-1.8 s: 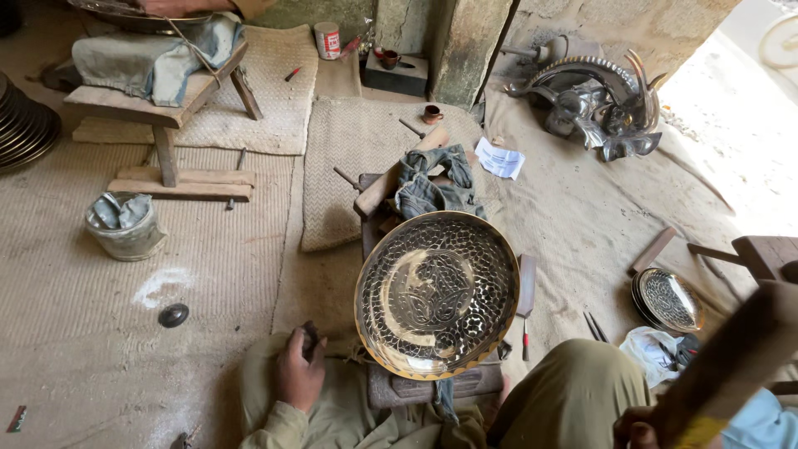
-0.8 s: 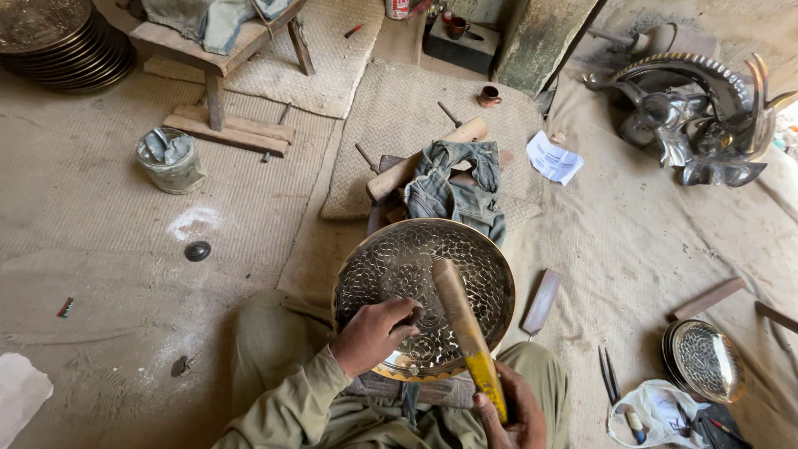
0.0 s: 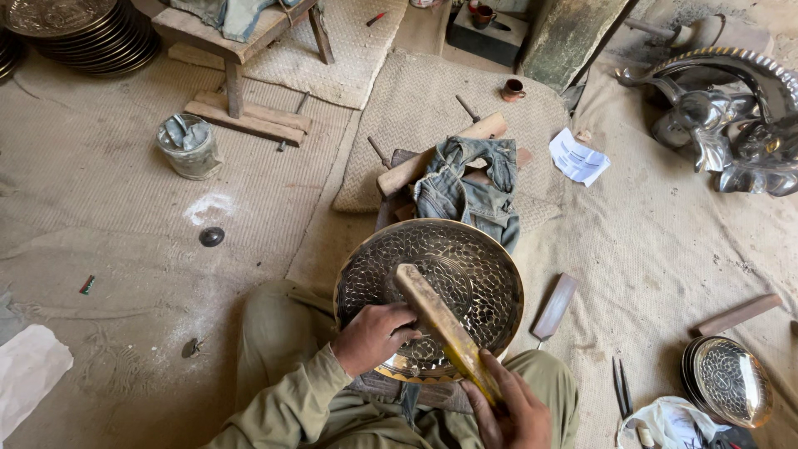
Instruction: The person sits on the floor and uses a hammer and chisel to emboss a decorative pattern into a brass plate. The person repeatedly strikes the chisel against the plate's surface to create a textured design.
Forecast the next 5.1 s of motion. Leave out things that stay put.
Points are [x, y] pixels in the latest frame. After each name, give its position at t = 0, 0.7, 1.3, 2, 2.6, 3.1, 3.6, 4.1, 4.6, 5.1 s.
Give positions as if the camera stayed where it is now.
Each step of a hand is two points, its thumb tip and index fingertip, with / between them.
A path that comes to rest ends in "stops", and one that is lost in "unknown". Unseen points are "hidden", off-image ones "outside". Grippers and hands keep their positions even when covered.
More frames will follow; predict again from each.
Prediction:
wooden mallet stick with yellow tape: [448, 332] [458, 329] [457, 334] [458, 335] [457, 336] [464, 338] [458, 337] [459, 338] [454, 338] [482, 347]
small metal chisel: [413, 323] [413, 320] [417, 324] [416, 323] [415, 324] [420, 326] [416, 324] [416, 326] [416, 327] [400, 310]
left hand: [422, 336]/[425, 317] [425, 335]/[419, 322] [426, 337]/[424, 319] [426, 336]/[426, 317] [424, 336]/[425, 319] [423, 336]/[426, 320] [425, 337]/[424, 323] [424, 338]/[422, 321] [424, 336]/[424, 323] [415, 321]/[414, 308]
right hand: [470, 387]/[491, 356] [476, 392]/[496, 362] [480, 391]/[500, 363] [477, 392]/[496, 363] [474, 392]/[494, 364] [475, 391]/[497, 365] [472, 393]/[494, 368] [474, 392]/[495, 365] [471, 390]/[493, 363] [482, 397]/[509, 369]

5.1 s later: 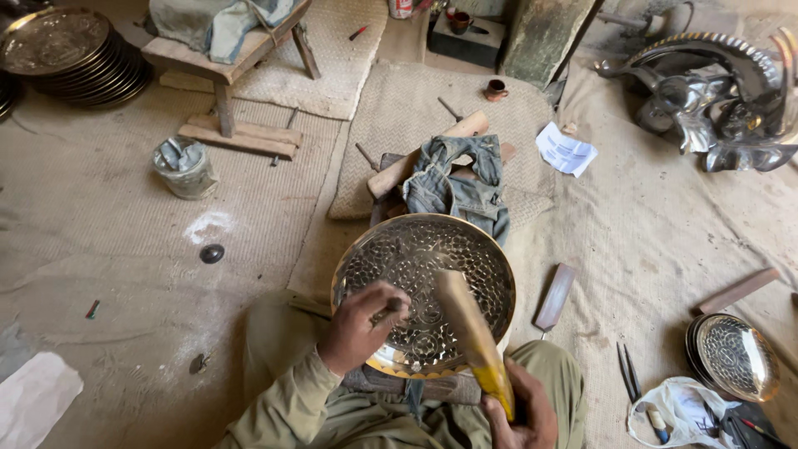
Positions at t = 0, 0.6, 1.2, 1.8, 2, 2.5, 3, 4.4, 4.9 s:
wooden mallet stick with yellow tape: [475, 339] [465, 331] [461, 323] [463, 330] [461, 327] [447, 323] [449, 325] [438, 325] [443, 322]
small metal chisel: [391, 307] [408, 311] [416, 310] [417, 314] [416, 314] [408, 317] [398, 312] stops
left hand: [407, 316]/[405, 304] [416, 330]/[416, 307] [417, 330]/[418, 311] [416, 329]/[423, 303] [416, 328]/[420, 308] [416, 331]/[418, 313] [406, 326]/[404, 304] [405, 334]/[409, 313] [405, 335]/[406, 317]
right hand: [477, 389]/[503, 359] [472, 367]/[480, 353] [484, 365]/[490, 334] [483, 364]/[486, 339] [487, 366]/[490, 337] [490, 367]/[493, 340] [470, 364]/[478, 346] [474, 368]/[474, 331] [472, 366]/[475, 332]

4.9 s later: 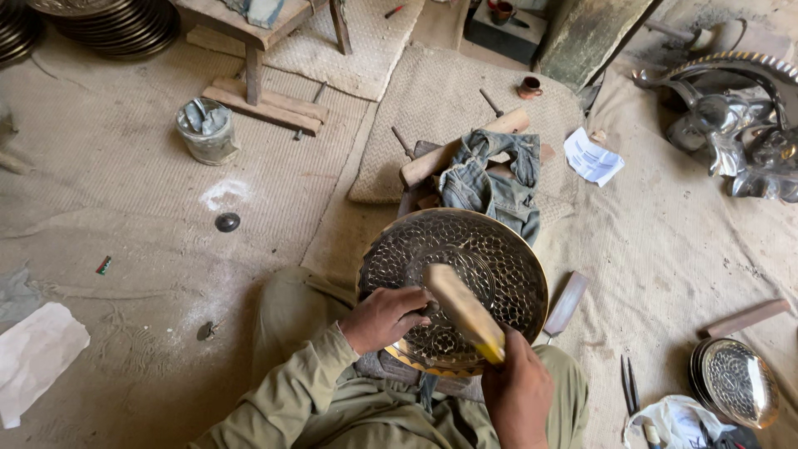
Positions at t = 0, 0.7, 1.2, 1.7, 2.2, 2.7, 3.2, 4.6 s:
wooden mallet stick with yellow tape: [469, 316] [484, 322] [477, 314] [466, 312] [470, 311] [458, 318] [509, 344] [510, 332]
small metal chisel: [425, 307] [430, 307] [428, 305] [423, 306] [424, 305] [421, 311] [409, 311] [429, 316]
right hand: [495, 362]/[502, 329] [493, 359]/[501, 330] [495, 356]/[505, 332] [496, 356]/[506, 332] [494, 365]/[503, 335] [500, 365]/[503, 341] [493, 369]/[505, 355] [489, 390]/[525, 358]

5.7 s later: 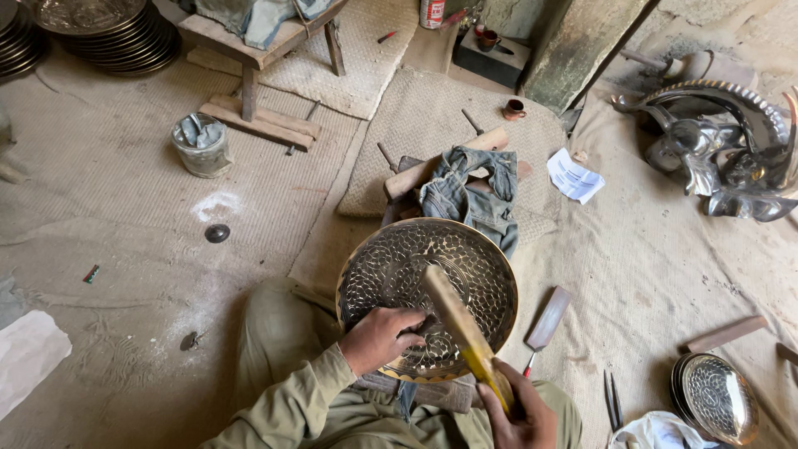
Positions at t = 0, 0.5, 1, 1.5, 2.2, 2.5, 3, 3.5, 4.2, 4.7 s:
wooden mallet stick with yellow tape: [466, 335] [472, 333] [460, 332] [459, 337] [465, 334] [487, 334] [470, 336] [469, 337] [453, 336] [459, 334]

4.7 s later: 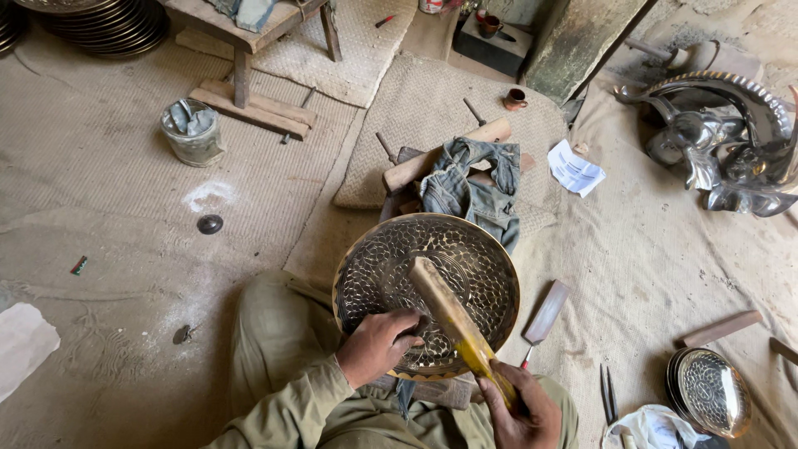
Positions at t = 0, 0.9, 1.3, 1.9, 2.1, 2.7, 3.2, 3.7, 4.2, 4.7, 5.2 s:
wooden mallet stick with yellow tape: [458, 327] [457, 325] [465, 329] [456, 329] [470, 328] [454, 329] [460, 324] [467, 321] [474, 321] [455, 328] [463, 323]
right hand: [480, 382]/[490, 363] [482, 381]/[491, 365] [484, 382]/[495, 364] [485, 389]/[498, 371] [496, 388]/[508, 365] [483, 377]/[490, 360] [489, 376]/[496, 361] [492, 373]/[501, 360] [493, 374]/[499, 359] [487, 376]/[493, 364] [486, 376]/[492, 362]

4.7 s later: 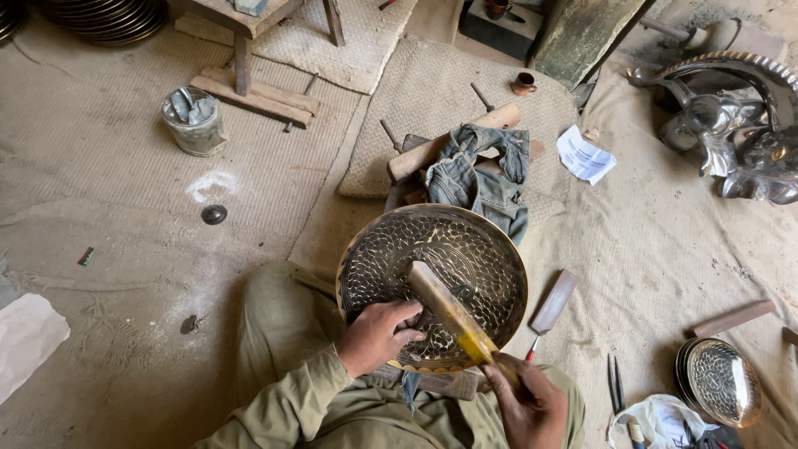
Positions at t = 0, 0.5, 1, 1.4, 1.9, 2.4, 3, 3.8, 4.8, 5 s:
wooden mallet stick with yellow tape: [460, 322] [467, 317] [456, 322] [456, 322] [468, 317] [455, 322] [476, 318] [459, 320] [468, 319] [459, 322]

